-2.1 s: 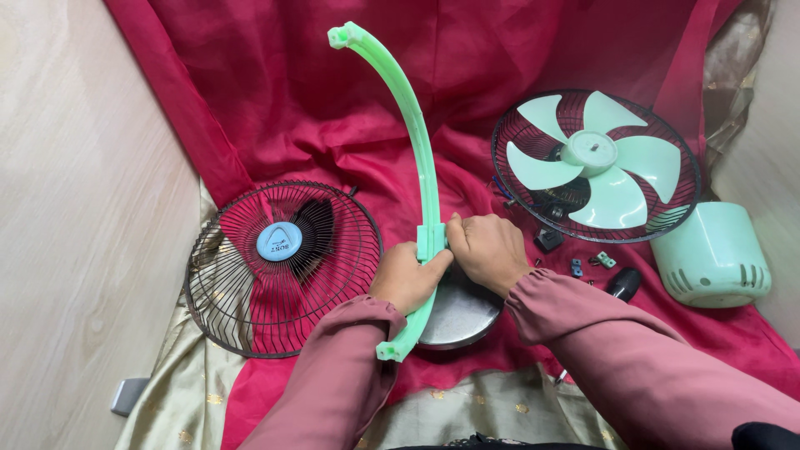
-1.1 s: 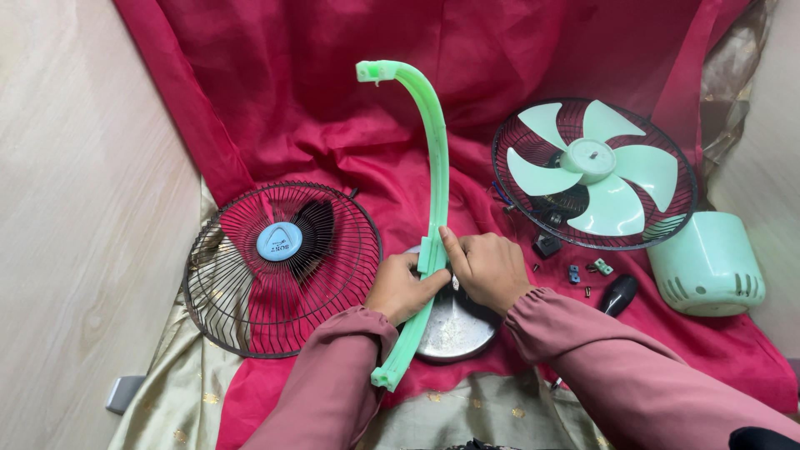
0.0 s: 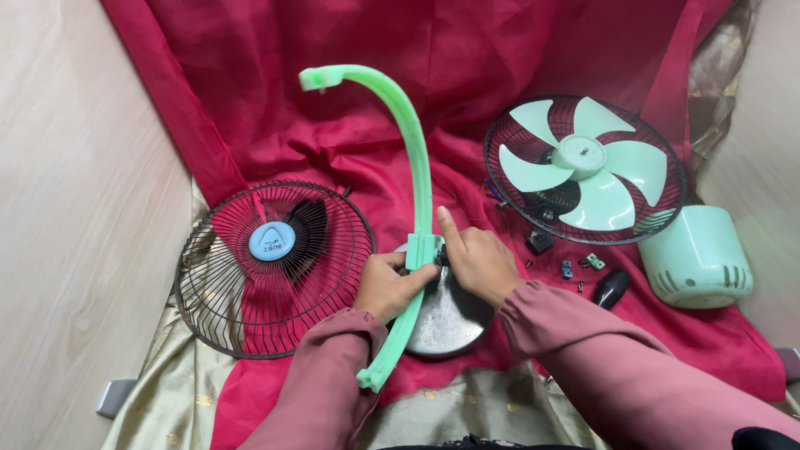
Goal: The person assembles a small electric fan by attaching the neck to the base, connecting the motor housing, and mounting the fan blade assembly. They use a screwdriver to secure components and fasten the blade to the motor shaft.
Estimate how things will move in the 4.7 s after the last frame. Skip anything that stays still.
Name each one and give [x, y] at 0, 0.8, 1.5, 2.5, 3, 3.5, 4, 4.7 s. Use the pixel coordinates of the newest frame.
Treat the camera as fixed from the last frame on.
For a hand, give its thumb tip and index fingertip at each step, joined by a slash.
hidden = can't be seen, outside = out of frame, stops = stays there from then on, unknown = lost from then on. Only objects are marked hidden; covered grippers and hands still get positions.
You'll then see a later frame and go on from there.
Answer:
left hand: [433, 269]/[431, 263] [440, 282]/[433, 263] [442, 282]/[428, 250] [407, 242]/[421, 255] [448, 270]/[418, 243] [432, 262]/[424, 240] [430, 262]/[426, 243] [430, 260]/[426, 236]
right hand: [446, 221]/[454, 251] [452, 243]/[454, 274] [454, 250]/[457, 264] [436, 282]/[457, 264] [447, 270]/[451, 259] [450, 261]/[459, 264] [451, 245]/[451, 279] [456, 260]/[449, 251]

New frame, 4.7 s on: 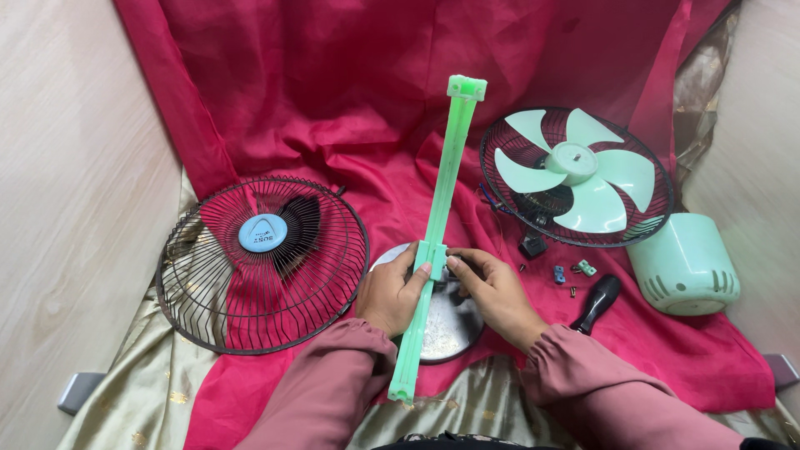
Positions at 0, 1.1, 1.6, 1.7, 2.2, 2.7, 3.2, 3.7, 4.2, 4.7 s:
green curved fan bracket on round metal base: [430, 259] [429, 230] stops
left hand: [429, 264]/[424, 240] [417, 257]/[404, 235] [414, 254]/[393, 237] stops
right hand: [454, 265]/[445, 256] [454, 225]/[446, 224] [583, 211]/[581, 210] [632, 203]/[637, 208] [602, 210]/[609, 221] [596, 204]/[578, 208] [589, 213]/[581, 207] [598, 227]/[588, 216] [598, 223]/[589, 212] [632, 212]/[594, 207]

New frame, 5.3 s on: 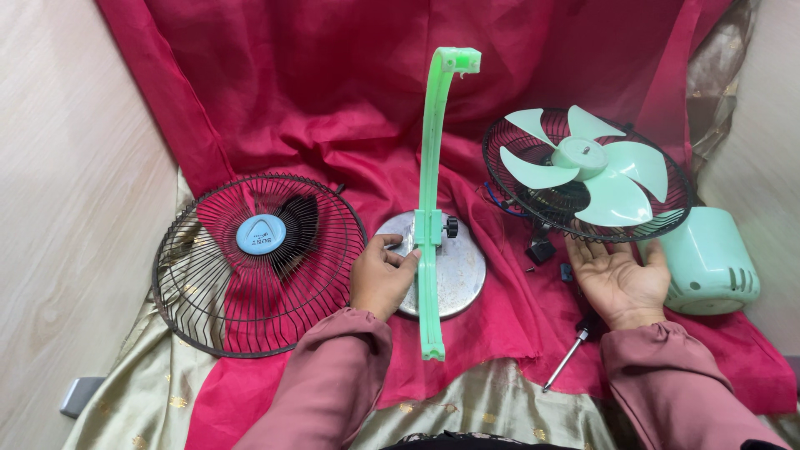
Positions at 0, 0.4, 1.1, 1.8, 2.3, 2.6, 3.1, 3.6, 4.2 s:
green curved fan bracket on round metal base: [428, 228] [427, 228] [427, 228] [427, 227] [427, 228] [427, 228] [426, 228] [426, 226] [421, 345]
green fan blade with black rear grille: [580, 159] [580, 158] [583, 157] [577, 156] [571, 160] [573, 172] [587, 181] [604, 181] [593, 203]
left hand: [417, 254]/[397, 240] [417, 254]/[397, 241] [417, 255]/[399, 242] [417, 255]/[400, 243] [418, 254]/[400, 243] [417, 255]/[399, 244] [415, 256]/[399, 245] [410, 238]/[395, 238] [487, 201]/[461, 178]
right hand: [654, 234]/[604, 214] [583, 240]/[586, 218] [612, 223]/[591, 212] [660, 175]/[621, 172] [636, 204]/[608, 190] [634, 227]/[614, 212] [654, 244]/[638, 217] [699, 257]/[682, 226] [710, 254]/[684, 202]

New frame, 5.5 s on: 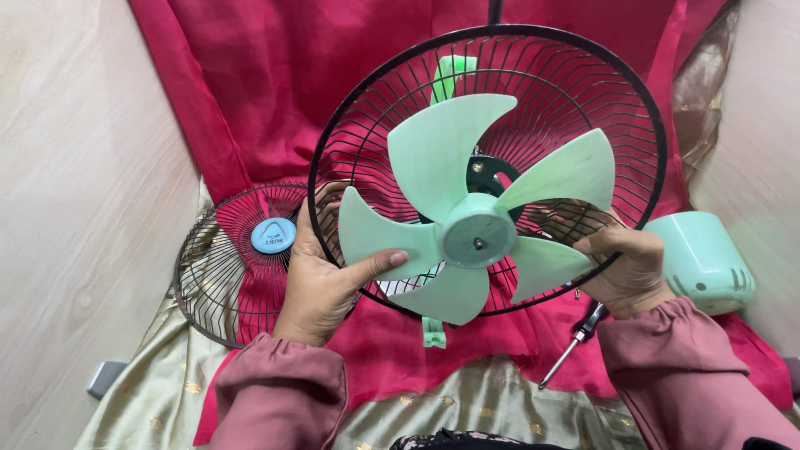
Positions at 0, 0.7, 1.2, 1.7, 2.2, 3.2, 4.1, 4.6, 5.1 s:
green curved fan bracket on round metal base: [432, 330] [432, 330] [432, 330] [432, 330] [432, 330] [432, 330] [421, 317] stops
green fan blade with black rear grille: [479, 233] [466, 240] [464, 238] [459, 236] [461, 238] [464, 237] [467, 225] stops
left hand: [398, 259]/[347, 187] [395, 260]/[354, 203] [395, 262]/[354, 208] [395, 261]/[352, 207] [396, 260]/[355, 212] [387, 92]/[362, 30] [485, 46]/[483, 51] [488, 52]/[477, 63] [480, 71]/[484, 44]
right hand: [590, 246]/[550, 209] [575, 247]/[533, 209] [552, 224]/[533, 199] [574, 196]/[540, 178] [605, 136]/[578, 126] [534, 168]/[543, 138] stops

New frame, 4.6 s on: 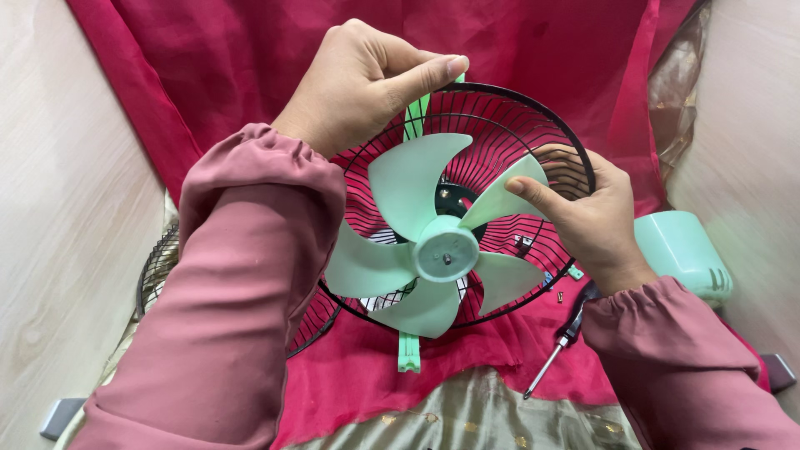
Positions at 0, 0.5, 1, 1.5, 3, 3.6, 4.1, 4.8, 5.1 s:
left hand: [455, 69]/[447, 80] [448, 89]/[453, 60] [448, 80]/[454, 61] [424, 60]/[449, 48] [450, 40]/[450, 60] [465, 69]/[470, 60] [423, 61]/[456, 49] [466, 92]/[465, 60] [466, 89]/[463, 55]
right hand: [513, 184]/[526, 158] [509, 183]/[522, 159] [552, 142]/[559, 108] [466, 88]/[471, 75] [471, 89]/[471, 56] [480, 86]/[483, 51] [473, 85]/[476, 50] [480, 90]/[487, 72] [570, 104]/[566, 89]

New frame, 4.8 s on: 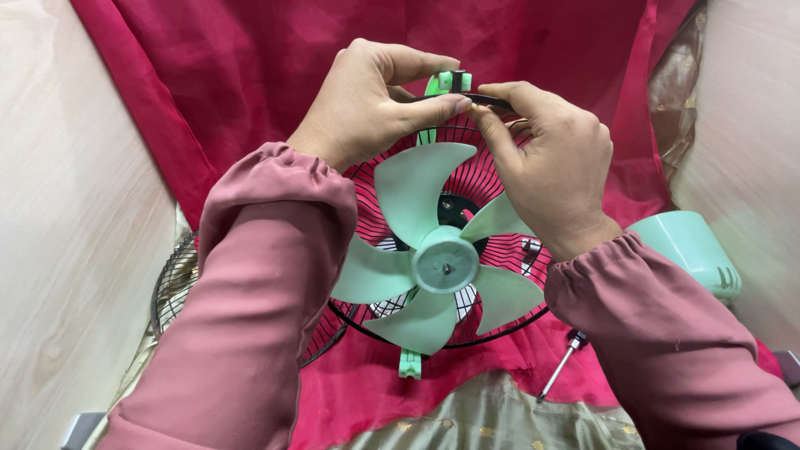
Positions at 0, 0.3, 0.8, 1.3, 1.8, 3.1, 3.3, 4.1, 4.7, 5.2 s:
small green plastic clamp: [580, 276] [580, 276] [580, 275] [580, 276] hidden [450, 84] [446, 83] [453, 78] stops
left hand: [458, 106]/[457, 74] [459, 103]/[455, 70] [463, 102]/[458, 73] [459, 103]/[455, 74] [454, 102]/[448, 70] [454, 103]/[455, 70] [455, 102]/[456, 70] [445, 91]/[451, 66] stops
right hand: [472, 103]/[479, 86] [561, 113]/[557, 99] [588, 273]/[582, 263] [572, 281]/[573, 269] [615, 182]/[623, 172] [474, 91]/[480, 78] [473, 90]/[472, 79] [469, 86]/[475, 64] [466, 88]/[475, 67] [465, 94]/[469, 70]

